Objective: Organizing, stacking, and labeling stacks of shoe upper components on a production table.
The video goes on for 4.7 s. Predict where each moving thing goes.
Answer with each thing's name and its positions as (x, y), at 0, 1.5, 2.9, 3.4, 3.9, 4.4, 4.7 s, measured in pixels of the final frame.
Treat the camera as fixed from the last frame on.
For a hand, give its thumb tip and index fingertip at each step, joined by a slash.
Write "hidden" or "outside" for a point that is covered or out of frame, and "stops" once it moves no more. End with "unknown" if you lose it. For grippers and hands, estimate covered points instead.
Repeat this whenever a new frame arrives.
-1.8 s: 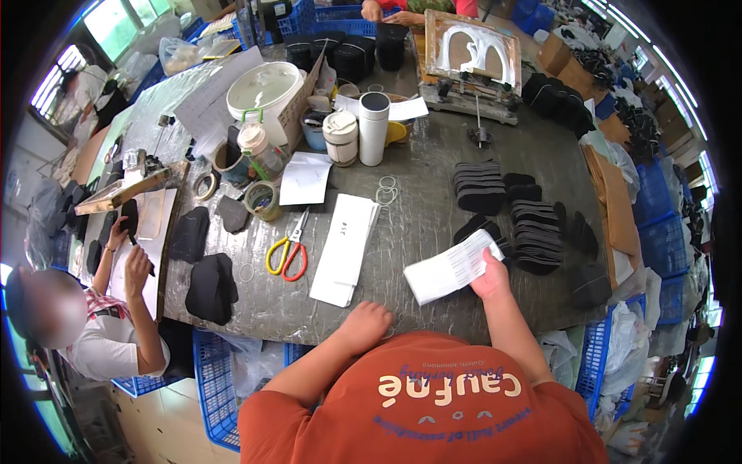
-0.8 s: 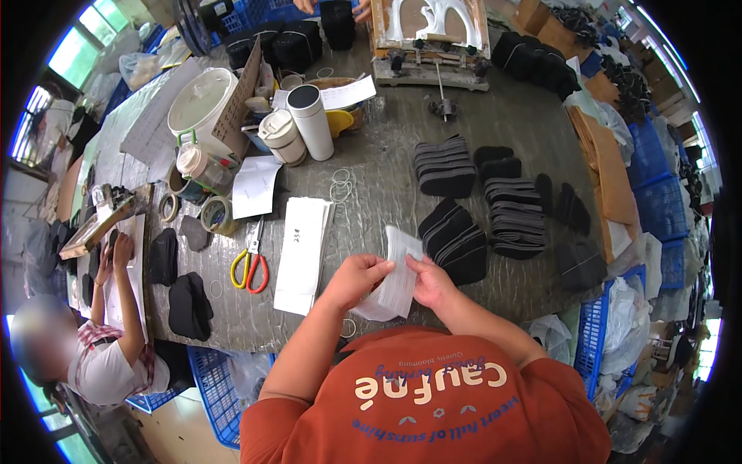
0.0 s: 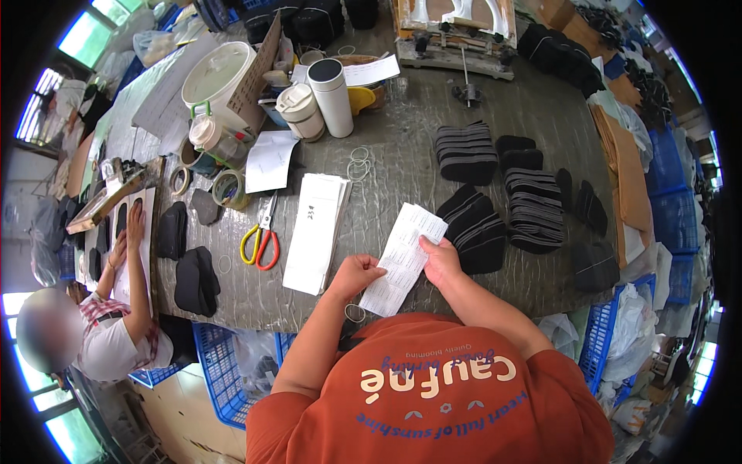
stack of white label sheets: (402, 260) (393, 268) (391, 267) (387, 269) stops
left hand: (383, 273)/(382, 271) (385, 249)/(386, 244) (384, 248)/(382, 249) (391, 244)/(388, 234) (387, 244)/(384, 239) (398, 255)/(397, 257) (395, 252)/(392, 255)

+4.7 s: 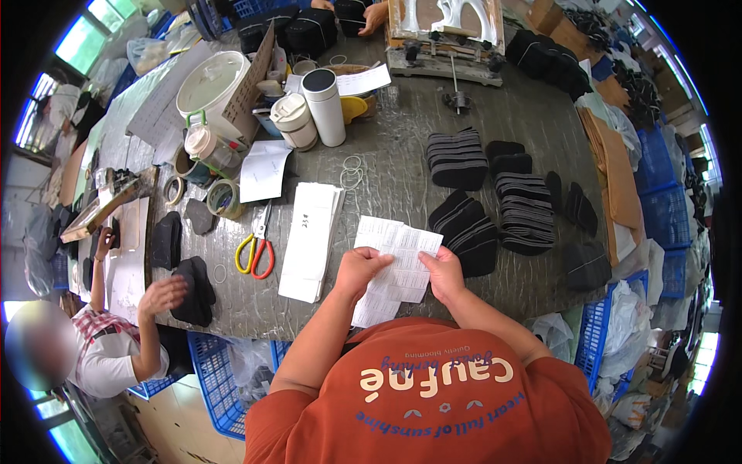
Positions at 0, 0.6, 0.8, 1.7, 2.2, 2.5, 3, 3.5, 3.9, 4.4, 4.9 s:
single white label sheet: (412, 262) (410, 265) (417, 264) (443, 256) (389, 224) (403, 214) stops
stack of black fabric pieces: (464, 233) (464, 233) (464, 233) (464, 233) (464, 233) (465, 237) (476, 263) (475, 270) (471, 234) (465, 235) (476, 265)
left hand: (388, 258)/(385, 262) (387, 262)/(386, 266) (372, 251)/(368, 253) (405, 267)/(404, 268) (369, 239)/(368, 238) (415, 252)/(411, 236) (442, 278)/(444, 258) (440, 285)/(433, 268) (450, 255)/(439, 235) (448, 237)/(420, 208) (437, 241)/(434, 221)
right hand: (418, 255)/(414, 246) (419, 255)/(414, 247) (423, 254)/(419, 245) (449, 266)/(450, 258) (468, 267)/(487, 254) (462, 262)/(489, 234) (458, 278)/(485, 245) (459, 281)/(479, 247) (466, 255)/(477, 237) (465, 240)/(465, 234) (457, 293)/(478, 248)

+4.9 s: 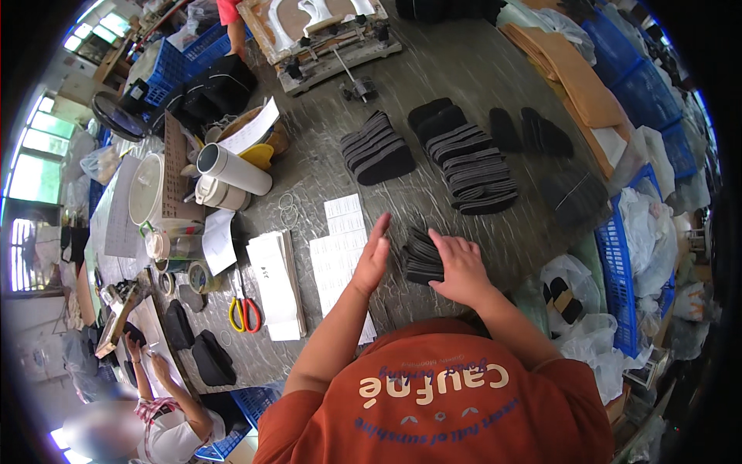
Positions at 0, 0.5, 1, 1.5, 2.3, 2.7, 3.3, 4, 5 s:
single white label sheet: (345, 224) (344, 228) (357, 225) (384, 248) (384, 290) (377, 284) (417, 313) (420, 309) (426, 316)
stack of black fabric pieces: (425, 255) (430, 274) (426, 281) hidden hidden (426, 284) stops
left hand: (385, 242)/(384, 219) (369, 246)/(342, 233) (349, 242)/(344, 237) (368, 268)/(360, 234) (383, 272)/(378, 269) (376, 268)/(372, 271) (413, 311)/(411, 305) stops
right hand: (432, 282)/(434, 230) (436, 277)/(446, 237) (435, 268)/(440, 244) (398, 275)/(398, 246) (401, 282)/(404, 268) (424, 268)/(427, 266) (431, 263)/(431, 264) (432, 263)/(440, 252) (443, 253)/(449, 253)

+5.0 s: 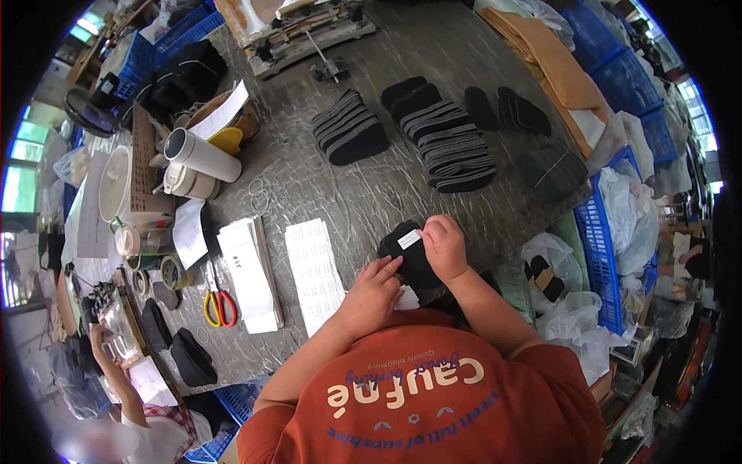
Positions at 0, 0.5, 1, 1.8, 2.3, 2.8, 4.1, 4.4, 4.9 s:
black fabric shoe piece: (414, 252) (462, 230) (462, 230) (462, 230) (462, 230) hidden hidden hidden hidden
black fabric shoe piece: hidden (410, 253) (410, 253) (410, 253) (413, 252) (447, 242) (463, 233) (463, 233) hidden
black fabric shoe piece: hidden hidden hidden hidden hidden (408, 253) (408, 253) (408, 253) (430, 247)
left hand: (397, 294)/(391, 288) (390, 274)/(388, 270) (393, 289)/(389, 282) (392, 288)/(393, 281) (390, 294)/(390, 287) (390, 285)/(389, 281) (395, 286)/(392, 280) (393, 286)/(393, 280) (388, 285)/(388, 282)
right hand: (421, 232)/(428, 232) (434, 244)/(439, 238) (412, 242)/(415, 240) (408, 239)/(413, 230) (413, 232)/(422, 228) (452, 217)/(461, 215) (408, 240)/(410, 240) (409, 239)/(415, 232) (434, 223)/(443, 221)

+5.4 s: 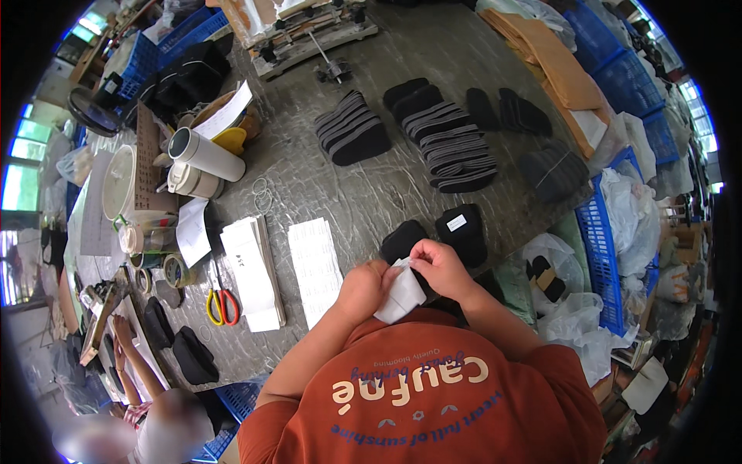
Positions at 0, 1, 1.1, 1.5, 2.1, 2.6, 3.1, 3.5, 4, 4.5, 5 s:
single white label sheet: (400, 291) (403, 289) (404, 289) (408, 284) (410, 286) (407, 286) (406, 282) (401, 270) (354, 246) (332, 256) (319, 259)
black fabric shoe piece: (405, 240) (405, 240) (405, 240) (405, 240) (405, 240) (410, 250) (435, 244) (461, 235) stops
left hand: (394, 275)/(384, 276) (397, 285)/(393, 280) (398, 285)/(393, 279) (402, 280)/(396, 276) (404, 282)/(397, 277) (401, 277)/(396, 272) (403, 278)/(400, 271) (374, 273)/(380, 265) (324, 296)/(319, 277) (312, 286)/(311, 281) (295, 295)/(296, 285)
right hand: (410, 261)/(412, 260) (410, 240)/(413, 239) (410, 239)/(414, 235) (414, 235)/(421, 224) (410, 240)/(417, 240) (413, 233)/(420, 227) (441, 222)/(449, 222) (430, 235)/(423, 235) (367, 233)/(364, 190) (358, 233)/(347, 217) (347, 222)/(336, 226)

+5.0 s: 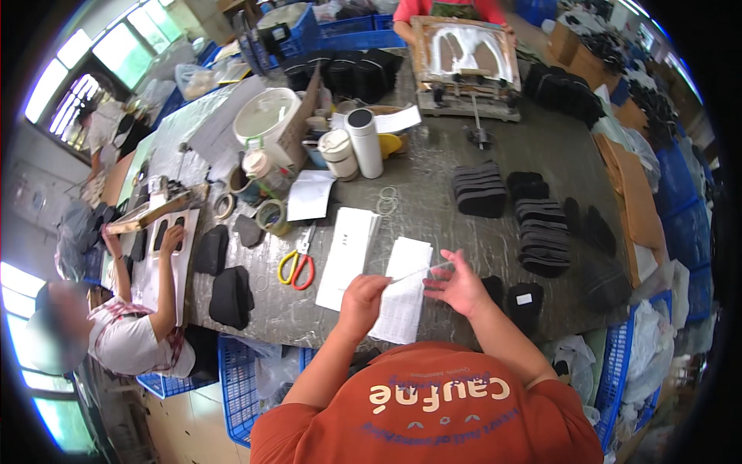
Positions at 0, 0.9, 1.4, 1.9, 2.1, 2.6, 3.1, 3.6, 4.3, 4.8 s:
single white label sheet: (417, 273) (400, 270) stops
black marker pen: hidden hidden (305, 119) (417, 272) (429, 284) (431, 304) (431, 309) (437, 297) (470, 283) (423, 283)
left hand: (382, 291)/(390, 283) (315, 165)/(316, 156) (303, 118)/(299, 112) (393, 281)/(391, 263) (395, 303)/(393, 290) (395, 322)/(388, 327) (398, 328)/(387, 330) (404, 324)/(396, 306) (390, 327)/(382, 326) (400, 321)/(390, 312)
right hand: (453, 254)/(437, 256) (434, 285)/(443, 264) (443, 293)/(448, 282) (404, 279)/(402, 276) (418, 279)/(416, 284) (422, 292)/(419, 308) (425, 296)/(421, 310) (422, 292)/(426, 299) (452, 276)/(449, 277) (407, 279)/(412, 274)

